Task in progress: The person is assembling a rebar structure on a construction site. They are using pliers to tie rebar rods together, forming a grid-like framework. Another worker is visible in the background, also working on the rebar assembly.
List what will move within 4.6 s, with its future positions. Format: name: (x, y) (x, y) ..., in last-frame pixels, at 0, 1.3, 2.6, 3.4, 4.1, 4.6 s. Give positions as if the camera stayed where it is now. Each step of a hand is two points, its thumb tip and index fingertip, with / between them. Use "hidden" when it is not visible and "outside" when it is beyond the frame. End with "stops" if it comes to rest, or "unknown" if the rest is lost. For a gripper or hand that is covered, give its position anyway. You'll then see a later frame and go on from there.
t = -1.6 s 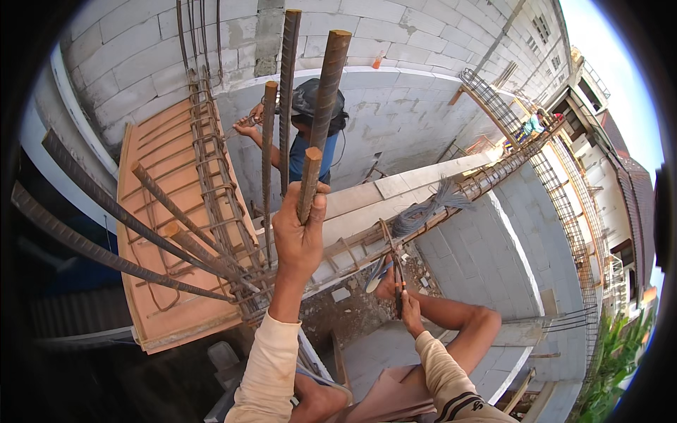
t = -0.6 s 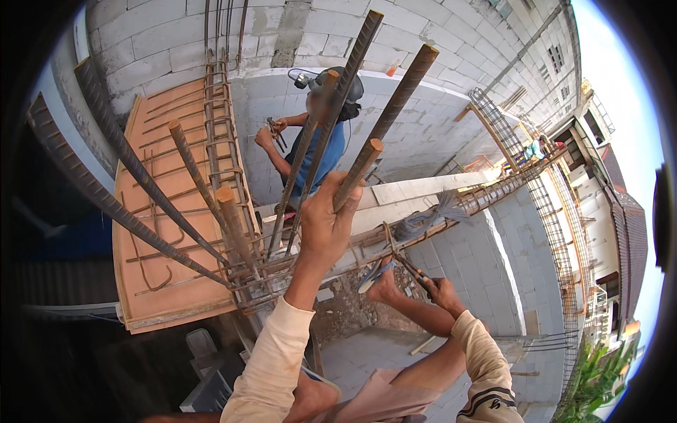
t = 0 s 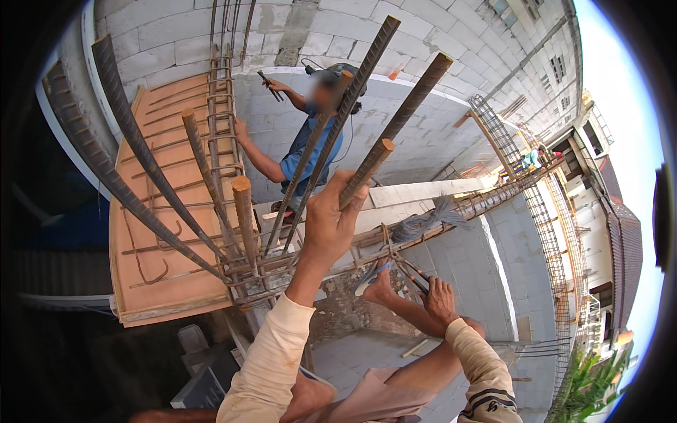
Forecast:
dark-handled steel tying pliers: (415, 275) (416, 283) (383, 348) (336, 352) (373, 246) (374, 246)
left hand: (368, 186)/(362, 181) (371, 185)/(367, 183) (361, 317)/(344, 284) (217, 321)/(234, 329) (294, 357)/(297, 351) (306, 361)/(299, 351)
right hand: (420, 293)/(430, 278) (422, 287)/(419, 294) (401, 361)/(397, 350) (354, 377)/(347, 369) (371, 275)/(374, 263) (375, 272)/(379, 256)

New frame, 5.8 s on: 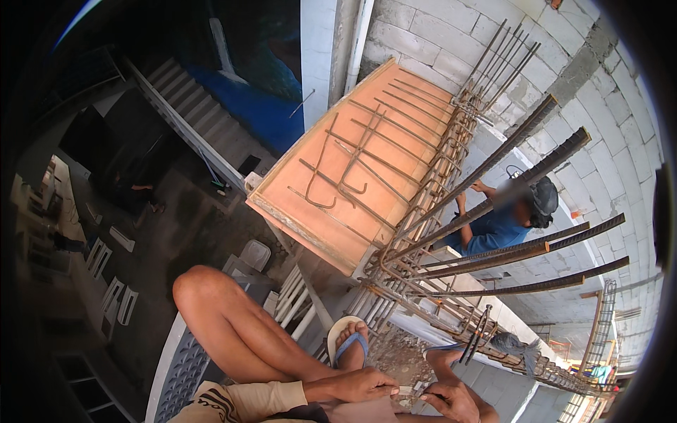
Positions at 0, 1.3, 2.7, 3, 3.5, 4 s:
short piece of thin tie wire: (408, 390) hidden (382, 313) (382, 312) (371, 296) (371, 297)
left hand: (396, 390)/(395, 392) (384, 366)/(381, 366) (367, 288)/(365, 274) stops
right hand: (429, 398)/(429, 394) (441, 397)/(437, 386) (385, 338)/(385, 330) (382, 337)/(378, 336) (370, 309)/(365, 311) (367, 309)/(361, 315)

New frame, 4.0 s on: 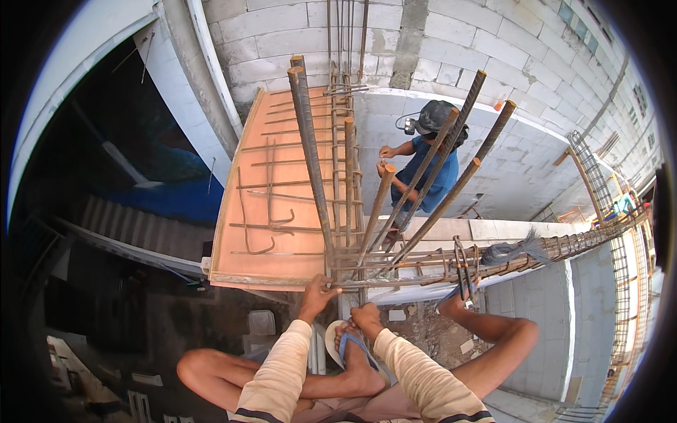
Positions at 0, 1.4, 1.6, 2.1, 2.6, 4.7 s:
short piece of thin tie wire: (350, 297) (360, 300) (355, 300) (347, 301) (359, 297) (358, 275)
left hand: (341, 290)/(330, 281) (350, 279)/(344, 282) (345, 276)/(339, 279) (333, 275)/(328, 277) (351, 280)/(345, 281) (349, 270)/(346, 267)
right hand: (354, 308)/(354, 316) (362, 321)/(362, 324) (363, 323)/(361, 325) (366, 328)/(363, 326) (378, 332)/(375, 329) (366, 282)/(365, 287)

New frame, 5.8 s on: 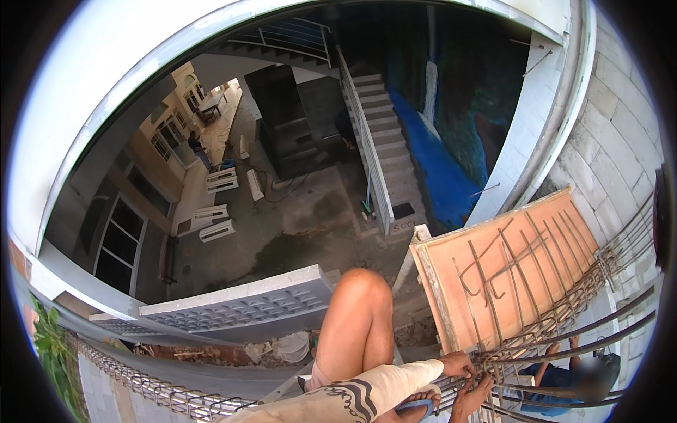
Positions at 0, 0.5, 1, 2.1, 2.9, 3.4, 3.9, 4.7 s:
dark-handled steel tying pliers: outside outside outside outside outside outside outside (437, 403)
short piece of thin tie wire: (476, 373) (479, 371) (478, 371) hidden (450, 369) stops
left hand: (466, 376)/(473, 372) (471, 372)/(474, 369) (479, 369)/(473, 367) (476, 381)/(474, 377) (451, 362)/(451, 364) (448, 362)/(450, 378) (456, 364)/(448, 371) (451, 367)/(448, 367)
right hand: (472, 383)/(481, 379) (471, 375)/(476, 376) (464, 378)/(471, 374) (463, 377)/(470, 376) (453, 375)/(451, 368) outside outside (434, 413)/(438, 401)

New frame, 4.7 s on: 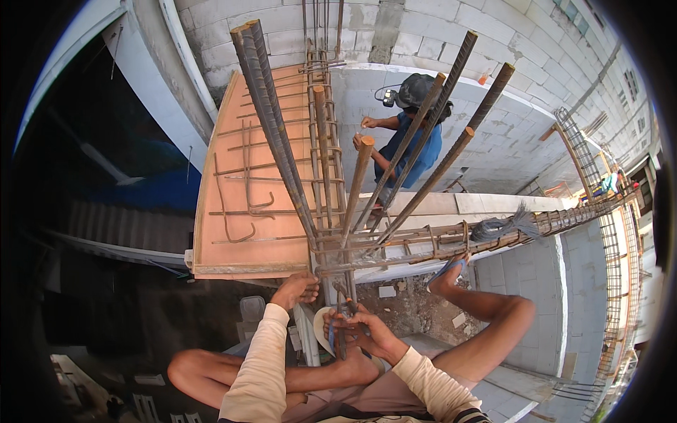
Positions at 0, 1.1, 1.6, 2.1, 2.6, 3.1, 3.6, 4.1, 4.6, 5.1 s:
dark-handled steel tying pliers: (343, 312) (325, 306) (317, 315) (318, 314) (321, 315) (326, 311) (330, 307) (340, 319) (331, 308) (353, 310)
left hand: (317, 278)/(316, 281) (313, 287)/(312, 285) (314, 285)/(313, 285) (313, 282)/(318, 270) (314, 285)/(315, 275) (314, 283)/(314, 273) (322, 284)/(321, 283) (341, 291)/(343, 296) (327, 280)/(339, 305) (350, 289)/(358, 296)
right hand: (351, 319)/(344, 307) (320, 313)/(318, 303) (309, 327)/(312, 317) (313, 329)/(314, 315) (317, 329)/(318, 315) (319, 327)/(318, 311) (329, 318)/(324, 312) (346, 313)/(339, 324) (339, 305)/(318, 312) (365, 310)/(346, 318)

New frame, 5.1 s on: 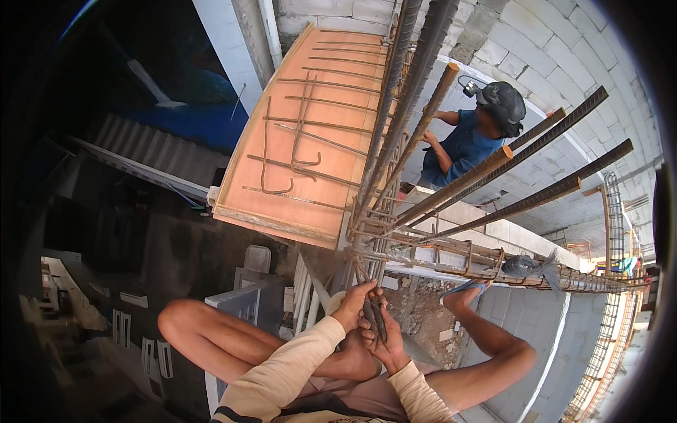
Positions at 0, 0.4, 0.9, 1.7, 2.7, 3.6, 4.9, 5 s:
dark-handled steel tying pliers: (371, 301) (376, 303) (374, 298) (368, 297) (390, 293) (374, 292) (344, 299) (346, 296)
left hand: (374, 278)/(380, 288) (376, 278)/(379, 286) (375, 277)/(381, 283) (376, 282)/(381, 282) (389, 268)/(391, 274) (381, 274)/(379, 282) (361, 276)/(361, 285) (361, 274)/(365, 283)
right hand: (384, 305)/(362, 308) (400, 320)/(397, 307) (375, 313)/(375, 293) (377, 322)/(371, 302) (420, 313)/(419, 312) (368, 311)/(373, 304) (333, 312)/(328, 305) (338, 311)/(331, 302)

